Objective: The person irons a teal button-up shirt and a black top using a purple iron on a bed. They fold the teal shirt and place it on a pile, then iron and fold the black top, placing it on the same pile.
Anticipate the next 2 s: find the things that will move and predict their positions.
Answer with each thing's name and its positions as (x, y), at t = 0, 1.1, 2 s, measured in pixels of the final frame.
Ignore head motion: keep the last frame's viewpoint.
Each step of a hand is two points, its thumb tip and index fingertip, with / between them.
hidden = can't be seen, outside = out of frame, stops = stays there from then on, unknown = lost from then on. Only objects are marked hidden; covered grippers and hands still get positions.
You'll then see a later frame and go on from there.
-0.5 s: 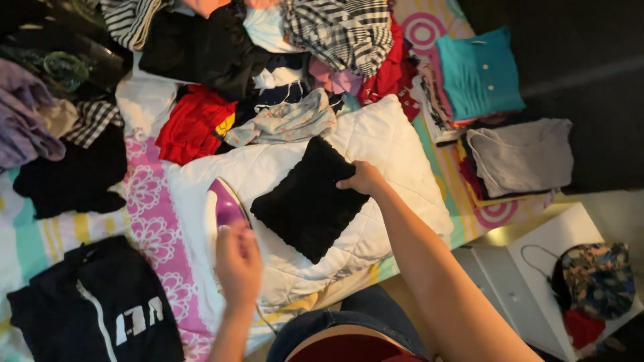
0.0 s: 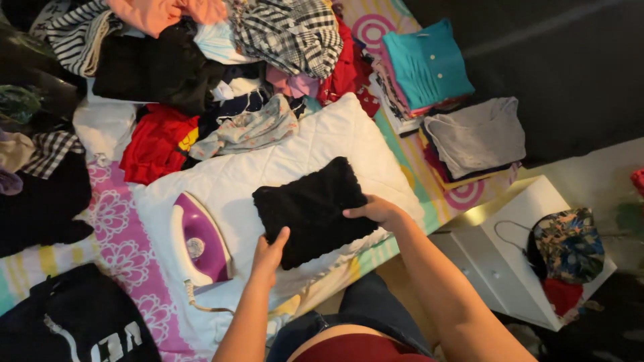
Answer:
folded black top: (313, 212) (471, 123) (473, 125)
left hand: (285, 230)/(280, 230) (442, 134)/(432, 132) (363, 169)/(352, 159)
right hand: (345, 214)/(343, 206) (501, 133)/(506, 125) (459, 146)/(471, 121)

